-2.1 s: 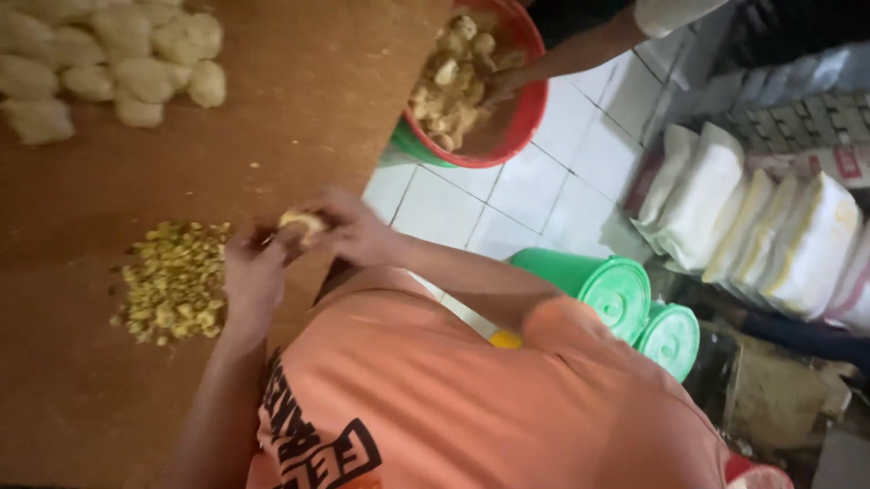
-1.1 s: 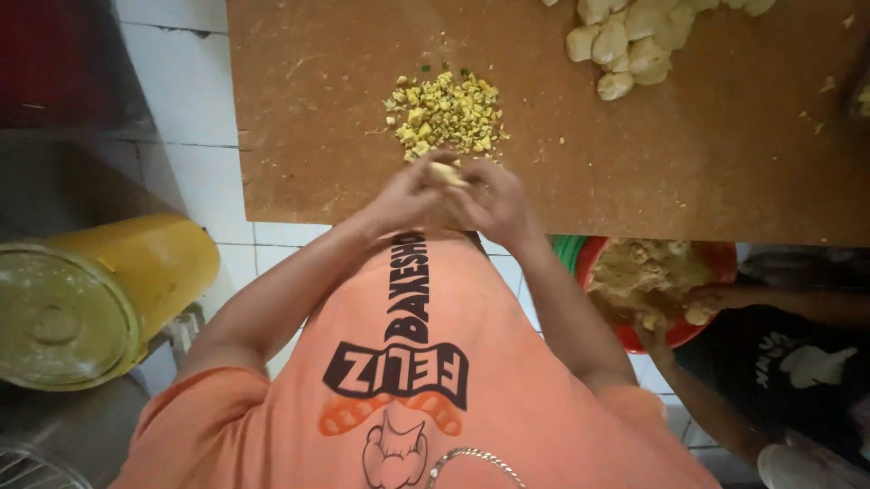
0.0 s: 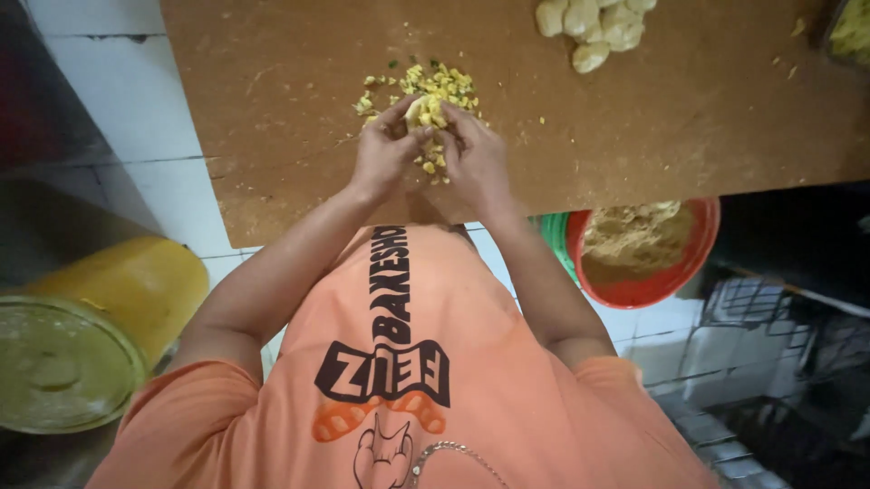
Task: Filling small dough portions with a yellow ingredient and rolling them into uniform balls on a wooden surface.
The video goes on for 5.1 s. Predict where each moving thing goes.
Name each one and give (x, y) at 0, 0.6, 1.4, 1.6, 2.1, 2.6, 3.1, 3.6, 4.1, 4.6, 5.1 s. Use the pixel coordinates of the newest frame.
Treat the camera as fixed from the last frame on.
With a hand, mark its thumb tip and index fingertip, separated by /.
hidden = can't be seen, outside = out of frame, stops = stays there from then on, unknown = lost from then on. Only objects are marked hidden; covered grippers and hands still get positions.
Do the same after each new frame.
small dough portion: (426, 113) (447, 94) (441, 90) (453, 108) (457, 132) (487, 131) (502, 141) (520, 136) (519, 128) (513, 161) hidden
small dough portion: hidden hidden hidden hidden hidden hidden hidden hidden hidden (486, 63) (520, 193)
left hand: (432, 128)/(418, 96) (442, 103)/(446, 77) (436, 99)/(449, 78) (451, 120)/(460, 97) (443, 157)/(457, 130) (464, 167)/(481, 153) (492, 145)/(485, 126) (481, 65)/(474, 46) unknown
right hand: (442, 133)/(437, 106) (454, 105)/(463, 96) (457, 98)/(456, 86) (455, 117)/(462, 89) (462, 161)/(463, 144) (487, 152)/(493, 145) (512, 155)/(519, 150) (529, 143)/(525, 141) (525, 136)/(525, 127) (504, 167)/(531, 156) (502, 199)/(522, 170)

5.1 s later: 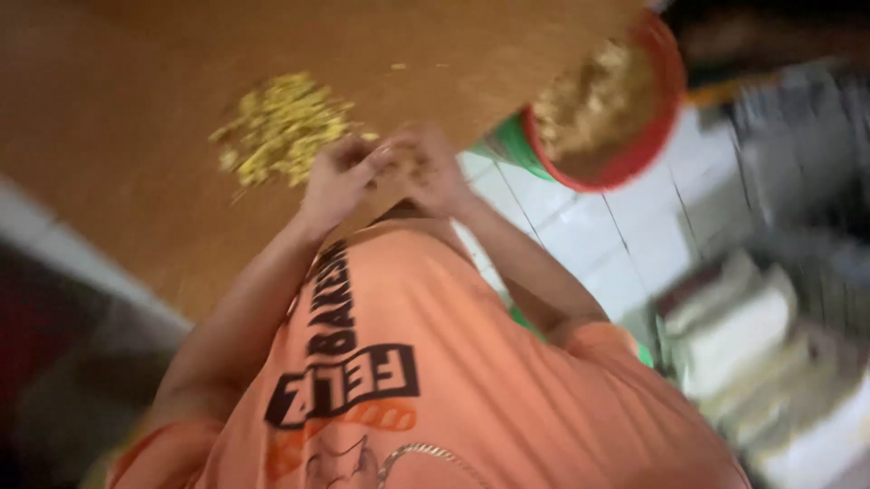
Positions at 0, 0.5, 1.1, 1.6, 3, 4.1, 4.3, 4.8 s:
small dough portion: (405, 160) (340, 170) (261, 183) (224, 168) (238, 118) (301, 127) (369, 108) (392, 93)
left hand: (386, 155)/(372, 148) (372, 162)/(285, 110) (282, 188)/(278, 164) (238, 163)/(231, 147) (246, 125)/(252, 104) (322, 140)/(293, 114) (345, 125)/(320, 103) outside
right hand: (396, 175)/(396, 137) (384, 93)/(410, 37) (295, 150)/(294, 146) (294, 136)/(282, 122) (283, 114)/(283, 100) (340, 150)/(332, 125) (385, 115)/(396, 112) (404, 107)/(409, 109)

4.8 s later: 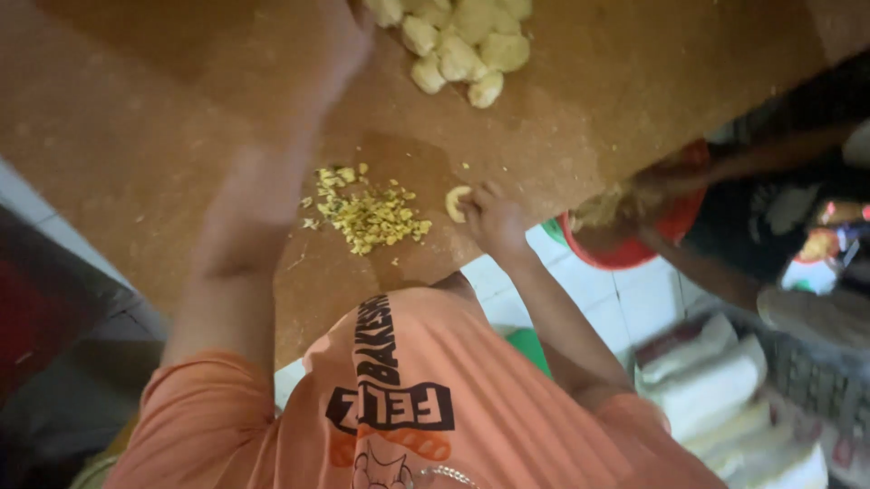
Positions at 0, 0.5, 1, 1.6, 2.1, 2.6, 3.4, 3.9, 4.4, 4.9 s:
small dough portion: (458, 204) (472, 212) (644, 238) hidden hidden hidden hidden hidden hidden hidden
small dough portion: hidden (375, 130) (487, 269) (461, 235) (396, 278) (304, 280) (358, 233) (347, 223) (378, 234) (401, 261)
left hand: (374, 62)/(343, 10) (368, 118)/(375, 125) (489, 277)/(476, 257) (376, 301)/(369, 292) (396, 303)/(381, 260) (303, 278)/(298, 268) (362, 238)/(351, 219) (352, 235)/(343, 210) (367, 240)/(366, 221) (394, 279)/(394, 269)
right hand: (460, 204)/(465, 205) (469, 205)/(475, 200) (524, 266)/(521, 251) (422, 190)/(449, 139) (407, 277)/(414, 258) (386, 245)/(384, 207) (373, 267)/(354, 235) (359, 232)/(359, 224) (380, 228)/(390, 208) (403, 279)/(403, 276)

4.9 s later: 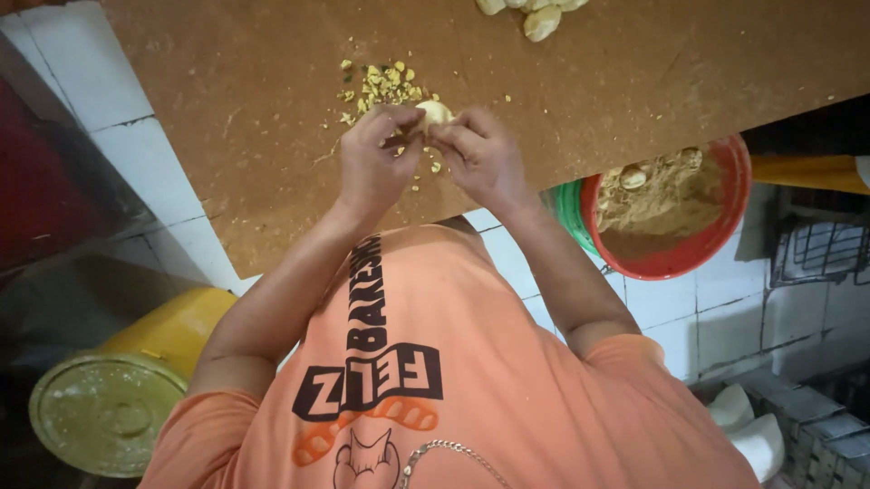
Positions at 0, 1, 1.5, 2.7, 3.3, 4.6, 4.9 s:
small dough portion: (432, 115) (475, 153) (473, 156) hidden hidden hidden hidden
left hand: (421, 139)/(424, 118) (407, 171)/(374, 70) (430, 142)/(432, 55) (480, 80)/(467, 27) (475, 61)/(459, 14) (381, 206)/(371, 140) (455, 153)/(432, 77)
right hand: (430, 138)/(431, 134) (477, 151)/(479, 151) (483, 147)/(491, 143) outside outside outside (543, 74)/(550, 52)

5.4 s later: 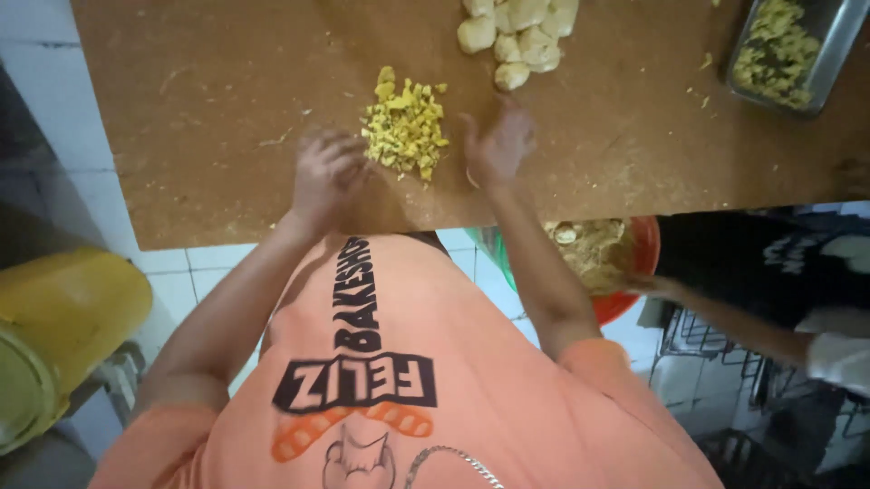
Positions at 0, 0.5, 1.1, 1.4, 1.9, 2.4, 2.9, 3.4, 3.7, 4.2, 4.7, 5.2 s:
small dough portion: (474, 175) (350, 143) (372, 123) (393, 127) (389, 118) (386, 103) (376, 121) (336, 119) (331, 103) (355, 98) (394, 124) (403, 148)
left hand: (371, 160)/(367, 162) (344, 147)/(353, 128) (360, 117)/(369, 115) (406, 145)/(387, 109) (393, 131)/(394, 105) (370, 113)/(382, 93) (377, 133)/(382, 114) (327, 127)/(325, 110) (322, 104)/(322, 92) (355, 108)/(358, 94) (375, 132)/(390, 124) (391, 167)/(404, 145)
right hand: (462, 114)/(503, 94) (395, 142)/(399, 111) (385, 121)/(394, 100) (408, 158)/(403, 111) (401, 124)/(402, 122) (399, 118)/(401, 108) (383, 127)/(389, 128) (380, 94)/(371, 78) (367, 94)/(380, 85) (366, 102)/(385, 84) (401, 146)/(414, 110) (409, 170)/(417, 142)

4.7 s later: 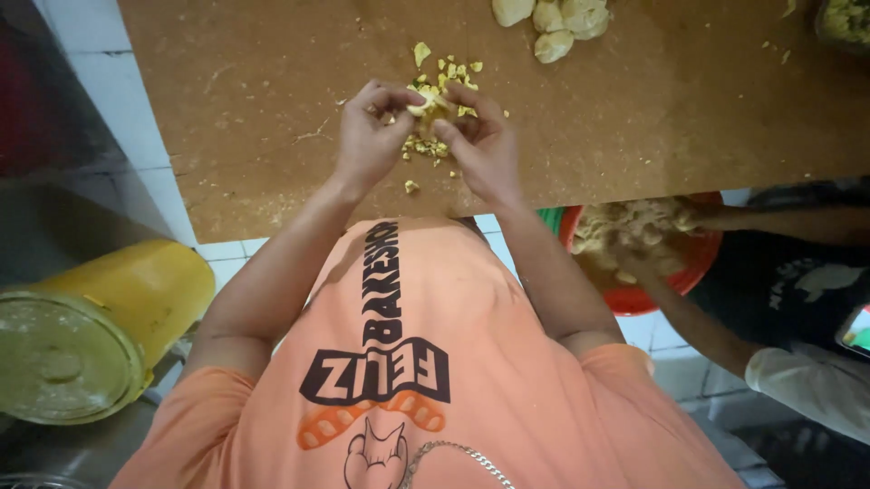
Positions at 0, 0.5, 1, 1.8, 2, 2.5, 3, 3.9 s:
small dough portion: (426, 103) (436, 129) (445, 136) (496, 151) (494, 156) (490, 147) (497, 153) hidden
left hand: (407, 112)/(422, 103) (424, 149)/(437, 125) (421, 153)/(421, 139) (371, 131)/(350, 97) (365, 197)/(309, 127) (437, 155)/(394, 59) (397, 168)/(377, 90) (423, 159)/(423, 123)
right hand: (434, 126)/(447, 86) (443, 151)/(451, 121) (457, 151)/(471, 141) (503, 159)/(500, 151) (493, 157)/(501, 157) (501, 154)/(498, 138) (499, 153)/(515, 150) (573, 4)/outside

